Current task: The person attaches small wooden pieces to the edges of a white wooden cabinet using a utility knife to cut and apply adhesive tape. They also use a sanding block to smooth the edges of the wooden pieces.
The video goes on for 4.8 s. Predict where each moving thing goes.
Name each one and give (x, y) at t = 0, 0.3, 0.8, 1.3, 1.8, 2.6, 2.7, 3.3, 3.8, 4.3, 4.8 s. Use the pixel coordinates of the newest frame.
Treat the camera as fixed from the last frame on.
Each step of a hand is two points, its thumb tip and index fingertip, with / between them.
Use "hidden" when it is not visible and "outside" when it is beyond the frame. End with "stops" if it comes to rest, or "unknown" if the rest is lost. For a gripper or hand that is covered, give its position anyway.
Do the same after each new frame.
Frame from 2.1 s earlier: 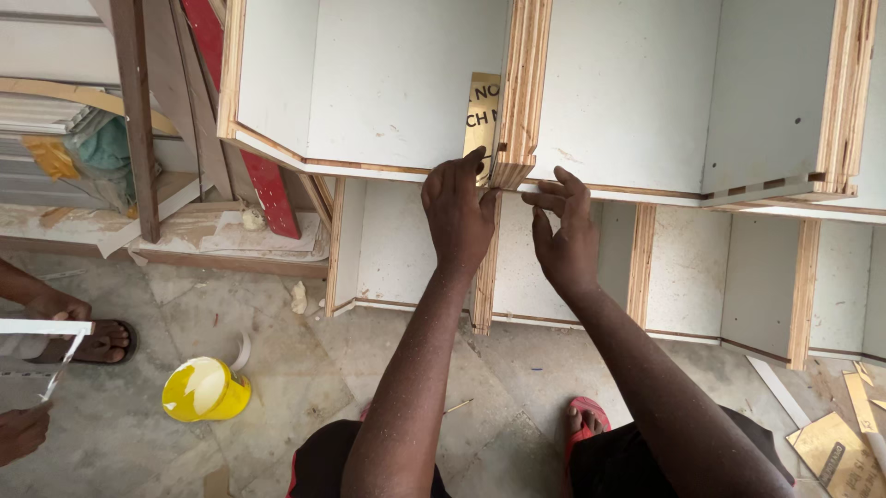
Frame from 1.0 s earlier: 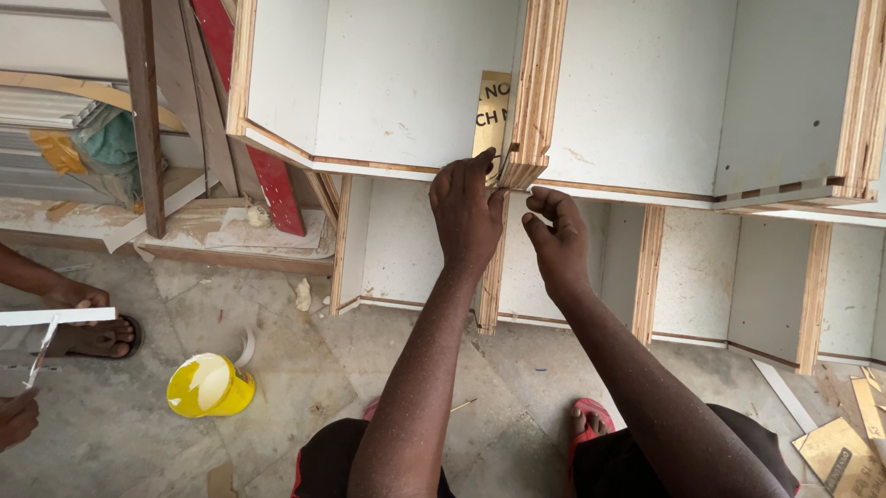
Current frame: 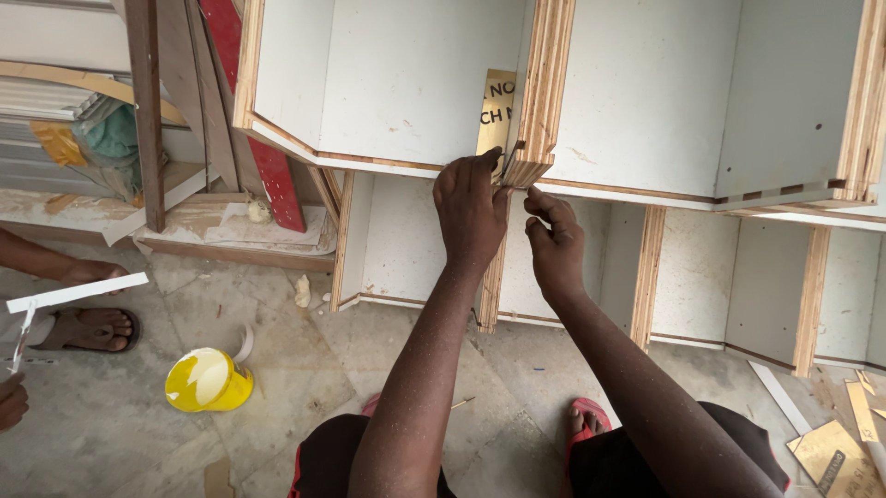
right hand: (533, 224)/(532, 192) (551, 216)/(549, 188) (550, 228)/(522, 195) (550, 227)/(522, 193) (561, 230)/(527, 197) (546, 229)/(519, 192) (541, 232)/(517, 195) (535, 236)/(516, 195) (540, 236)/(524, 193) (548, 237)/(529, 194) (536, 244)/(533, 196)

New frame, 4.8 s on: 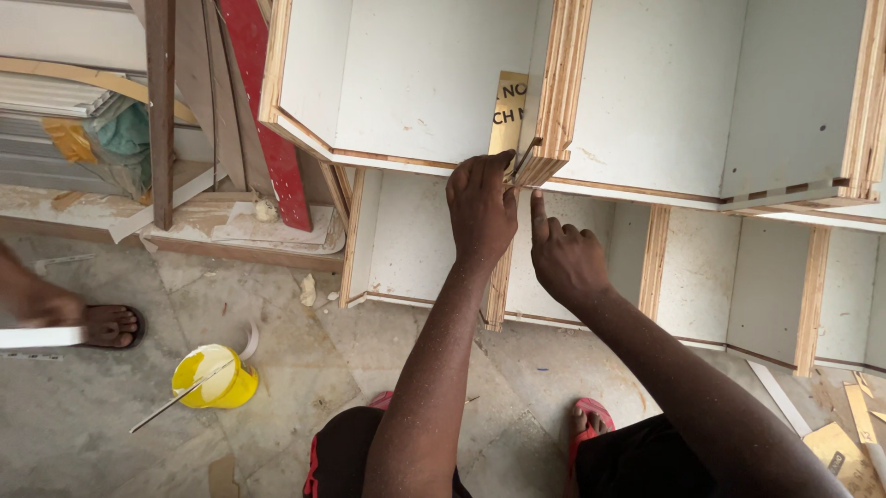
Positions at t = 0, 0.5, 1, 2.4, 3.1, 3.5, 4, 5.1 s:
left hand: (511, 188)/(507, 154) (505, 188)/(509, 156) (499, 186)/(507, 155) (506, 183)/(510, 158) (506, 183)/(512, 159) (514, 182)/(517, 159) (502, 169)/(502, 140) (514, 341)/(509, 339)
right hand: (545, 242)/(543, 194) (511, 246)/(545, 196) (494, 238)/(550, 190) (488, 235)/(540, 191) (492, 239)/(539, 192) (497, 250)/(538, 198) (497, 306)/(500, 304) outside

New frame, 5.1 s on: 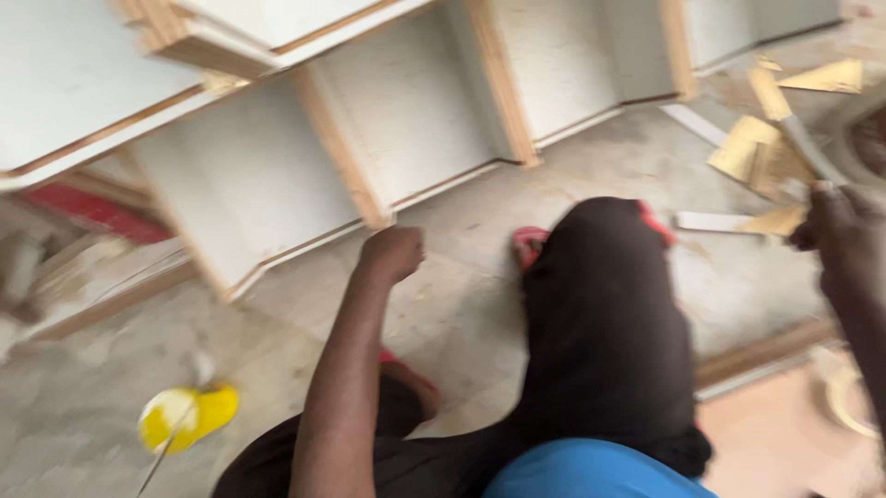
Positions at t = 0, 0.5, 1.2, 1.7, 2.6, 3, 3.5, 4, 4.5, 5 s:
gold laminate strip with white back: hidden outside (855, 311) (878, 199) outside outside outside outside outside outside
left hand: (413, 255)/(408, 255) (445, 195)/(430, 205) (601, 76)/(604, 70) (698, 70)/(690, 89) outside outside outside outside outside outside
right hand: (791, 200)/(788, 203) (813, 264)/(827, 279) (810, 300)/(855, 321) (880, 226)/outside outside outside outside outside outside outside

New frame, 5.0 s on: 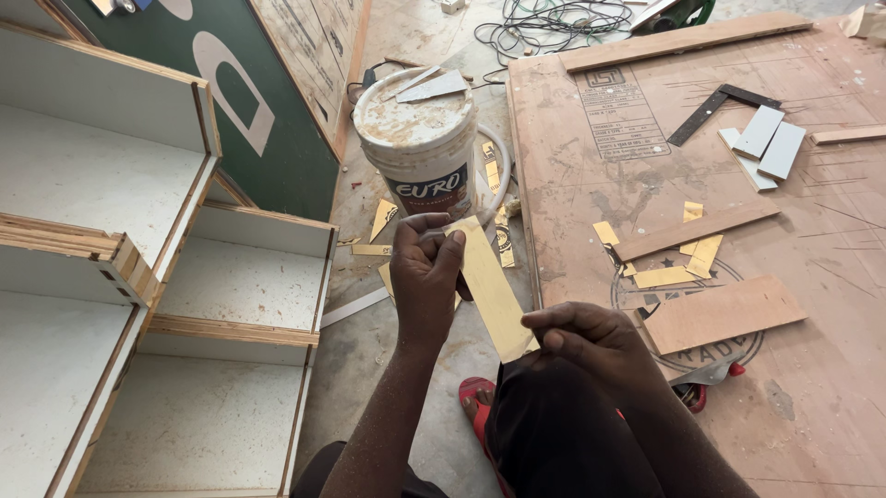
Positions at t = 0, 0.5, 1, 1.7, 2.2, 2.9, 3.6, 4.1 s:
gold laminate strip with white back: (491, 289) (491, 289) (482, 293) (389, 282) (414, 282) (479, 249) (479, 255) (496, 262)
gold laminate strip with white back: (703, 255) (703, 255) (703, 255) (703, 255) (703, 255) (703, 255) (670, 248) (651, 225)
left hand: (456, 233)/(443, 221) (453, 234)/(440, 221) (453, 240)/(438, 226) (412, 278)/(407, 269) (348, 310)/(385, 265) (477, 244)/(476, 261) (483, 255)/(479, 260) (505, 242)/(509, 240)
right hand: (550, 339)/(533, 321) (547, 345)/(541, 330) (529, 351)/(521, 337) (473, 269)/(479, 262) (464, 240)/(474, 238) (497, 237)/(504, 234) (651, 265)/(681, 262) (630, 253)/(628, 249)

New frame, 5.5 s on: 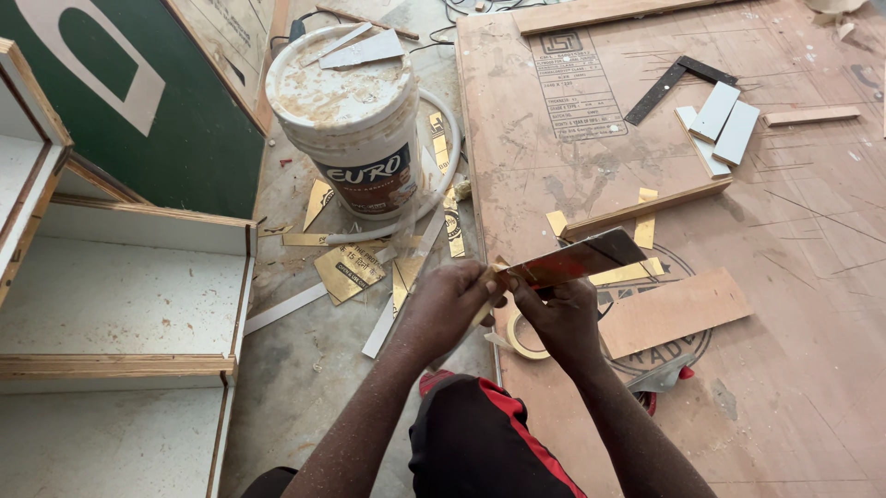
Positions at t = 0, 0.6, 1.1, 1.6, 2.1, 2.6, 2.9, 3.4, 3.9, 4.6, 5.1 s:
gold laminate strip with white back: (479, 304) (463, 318) (467, 312) (476, 310) (480, 304) (493, 288) (501, 280) (492, 285) (442, 296) (432, 309) (417, 320)
gold laminate strip with white back: (573, 260) (606, 254) (592, 315) stops
left hand: (496, 279)/(496, 293) (485, 281)/(496, 281) (497, 275)/(498, 286) (499, 280)/(501, 287) (490, 279)/(495, 290) (500, 284)/(490, 294) (506, 276)/(496, 288) (497, 265)/(498, 271) (445, 266)/(453, 273) (432, 300)/(430, 308) (420, 312)/(412, 301)
right hand: (513, 281)/(514, 273) (566, 298)/(571, 288) (570, 274)/(578, 263) (508, 283)/(517, 272) (516, 282)/(516, 271) (505, 284)/(513, 273) (511, 276)/(525, 269) (538, 261)/(551, 262) (605, 262)/(608, 263) (457, 263)/(452, 267) (437, 284)/(432, 283)

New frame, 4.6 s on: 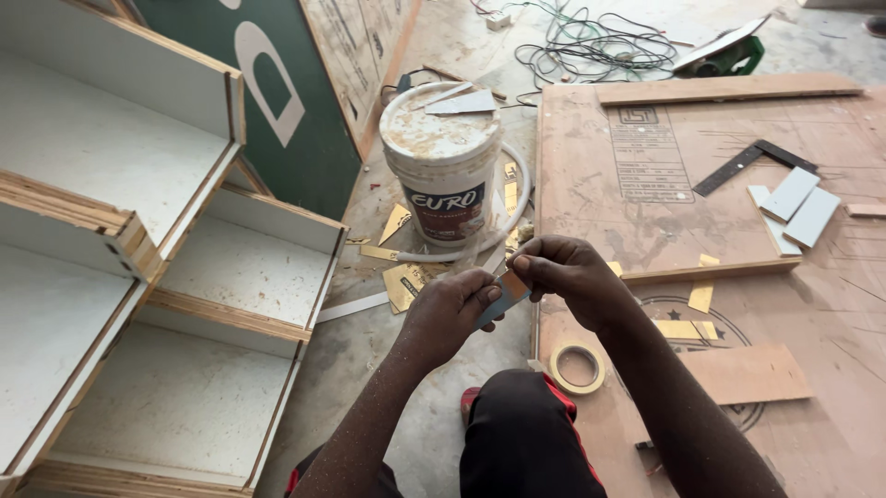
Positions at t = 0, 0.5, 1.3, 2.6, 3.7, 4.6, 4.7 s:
gold laminate strip with white back: (496, 300) (482, 307) (454, 308) (291, 345) (280, 395) (284, 383) (293, 379)
left hand: (498, 290)/(494, 299) (488, 297)/(480, 289) (476, 301)/(470, 293) (347, 369)/(340, 378) (311, 391)/(301, 394) (293, 382)/(288, 387) (299, 379)/(291, 381)
right hand: (523, 261)/(516, 266) (503, 278)/(497, 278) (489, 291)/(490, 285) (395, 322)/(384, 313) (379, 349)/(364, 341) (362, 359)/(346, 354) (358, 347)/(341, 350)

